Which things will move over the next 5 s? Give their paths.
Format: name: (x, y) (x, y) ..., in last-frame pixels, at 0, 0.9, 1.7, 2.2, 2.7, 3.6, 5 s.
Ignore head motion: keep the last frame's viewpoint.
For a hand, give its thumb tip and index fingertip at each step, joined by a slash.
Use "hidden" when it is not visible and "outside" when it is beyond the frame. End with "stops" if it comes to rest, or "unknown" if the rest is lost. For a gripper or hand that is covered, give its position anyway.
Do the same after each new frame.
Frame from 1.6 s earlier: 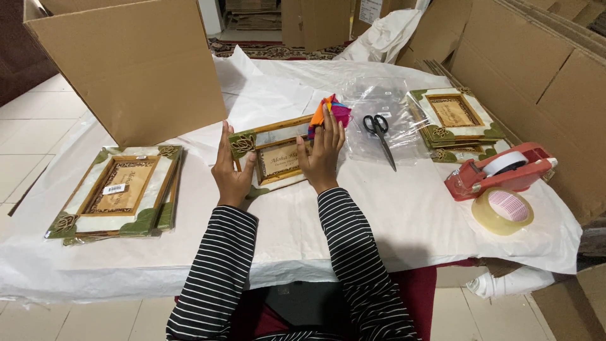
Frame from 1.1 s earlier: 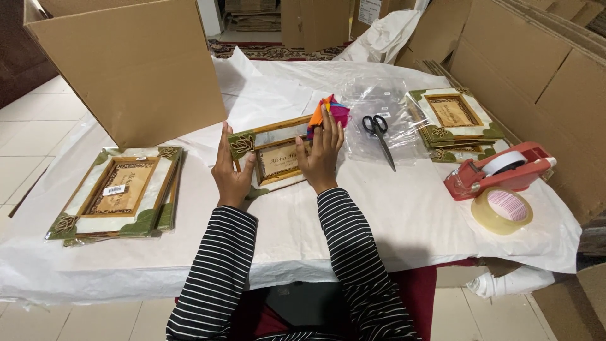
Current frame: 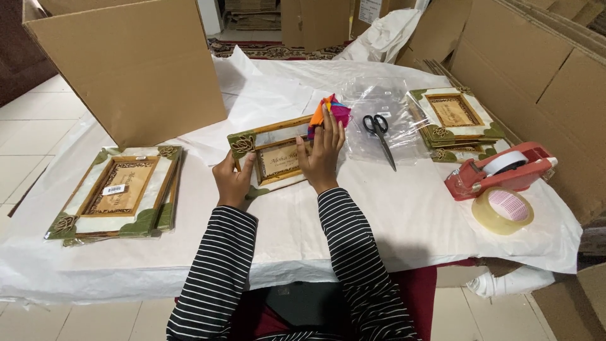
multicolored cloth: (329, 114) (262, 137) (261, 141) (253, 146) (255, 144) (266, 191) (343, 134)
left hand: (254, 150)/(248, 157) (240, 172)/(247, 157) (240, 171)/(246, 148) (247, 180)/(244, 149) (250, 178)/(245, 147) (255, 160)/(241, 149) (262, 155)/(238, 142)
right hand: (298, 137)/(311, 120) (245, 179)/(244, 147) (249, 174)/(243, 150) (245, 176)/(248, 161) (245, 173)/(252, 156) (267, 210)/(264, 198) (338, 139)/(350, 127)

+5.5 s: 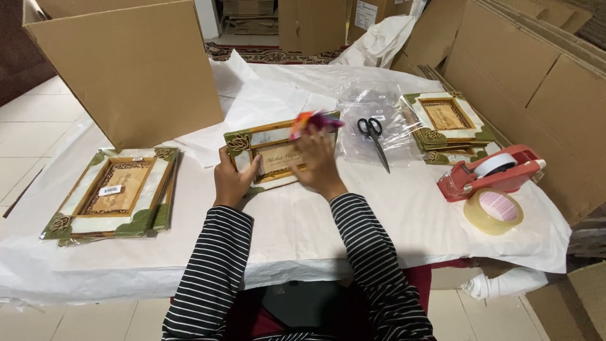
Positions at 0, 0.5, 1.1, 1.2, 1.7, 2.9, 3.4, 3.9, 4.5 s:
multicolored cloth: (313, 124) (313, 123) (311, 126) (289, 140) (274, 154) (276, 181) (296, 169) (296, 154) (277, 158)
right hand: (287, 162)/(292, 129) (284, 164)/(288, 134) (284, 162)/(287, 136) (270, 180)/(267, 155) (258, 195)/(254, 163) (276, 176)/(279, 176) (301, 156)/(306, 159) (292, 156)/(306, 140) (263, 182)/(262, 155)

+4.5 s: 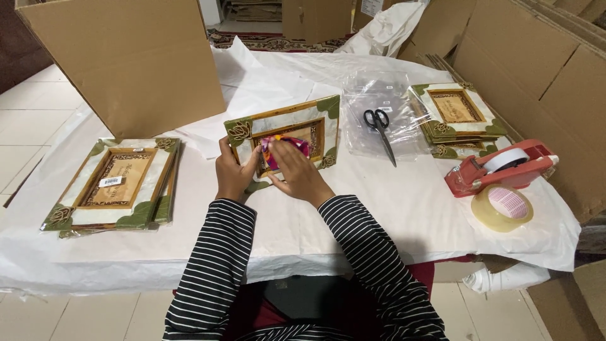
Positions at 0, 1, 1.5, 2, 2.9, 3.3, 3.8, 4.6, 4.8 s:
multicolored cloth: (282, 150) (278, 147) (274, 162) (309, 132) (309, 141) (309, 148) (268, 166) (278, 162) (270, 164)
right hand: (267, 174)/(266, 146) (272, 173)/(261, 150) (277, 168)/(271, 165) (315, 140)/(309, 136) (313, 144)/(310, 142) (311, 149)/(308, 144) (275, 169)/(270, 168) (285, 167)/(277, 166) (277, 169)/(272, 169)

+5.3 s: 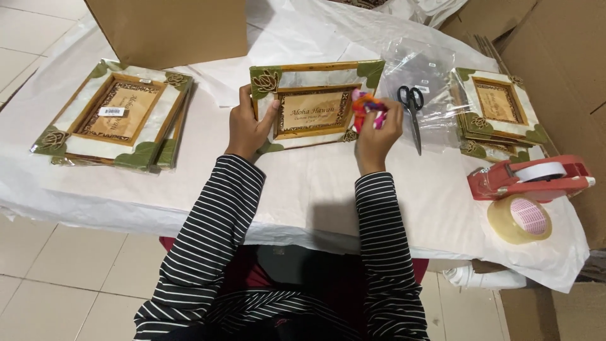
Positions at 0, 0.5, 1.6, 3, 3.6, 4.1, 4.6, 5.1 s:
multicolored cloth: (365, 110) (368, 110) (359, 130) (367, 126) stops
right hand: (376, 111)/(376, 106) (378, 109)/(382, 104) (370, 113)/(360, 121) (382, 108)/(370, 123) (380, 108)/(366, 107) stops

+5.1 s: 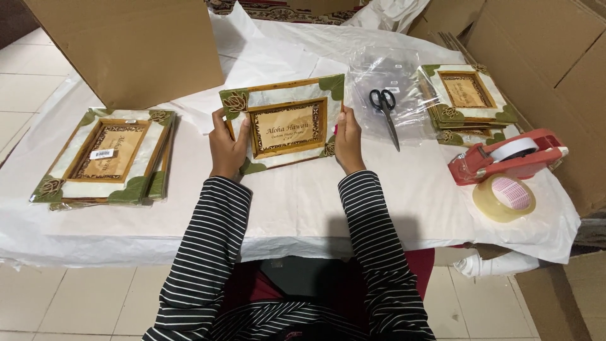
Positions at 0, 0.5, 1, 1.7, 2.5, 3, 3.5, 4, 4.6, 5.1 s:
multicolored cloth: (336, 129) (335, 130) (335, 130) (350, 114) (340, 118) (339, 118) (343, 119) (347, 113) (328, 125) (348, 113)
right hand: (344, 115)/(334, 114) (342, 114)/(332, 112) (342, 114)/(331, 112) (360, 114)/(361, 104) (341, 113)/(338, 107) (340, 113)/(338, 109) (350, 111)/(346, 111) (356, 109)/(366, 107) (330, 122)/(329, 114) (346, 117)/(347, 114)

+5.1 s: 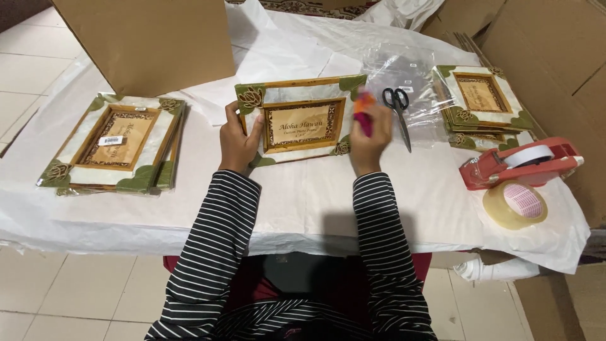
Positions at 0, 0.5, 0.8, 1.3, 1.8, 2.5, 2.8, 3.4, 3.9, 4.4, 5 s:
green and white photo frame: (302, 123) (299, 122) (298, 121) (297, 121) (298, 121) (298, 121) (295, 117) stops
multicolored cloth: (364, 112) (342, 122) (337, 128) (342, 119) (350, 116) (346, 129) (330, 138) (312, 147) (313, 149) (282, 159) (254, 131)
left hand: (261, 115)/(245, 104) (259, 113)/(244, 103) (259, 112)/(244, 102) (258, 112)/(244, 103) (258, 112)/(244, 103) (256, 111)/(243, 102) (253, 107)/(242, 102) (245, 106)/(240, 102) (243, 105)/(240, 101) (235, 106)/(239, 102) (228, 109)/(242, 102)
right hand: (360, 115)/(362, 113) (339, 129)/(339, 127) (338, 136)/(338, 134) (343, 126)/(342, 125) (349, 119)/(349, 116) (345, 130)/(344, 129) (329, 134)/(327, 132) (315, 149)/(312, 150) (319, 150)/(315, 150) (292, 161)/(285, 159) (259, 134)/(256, 133)

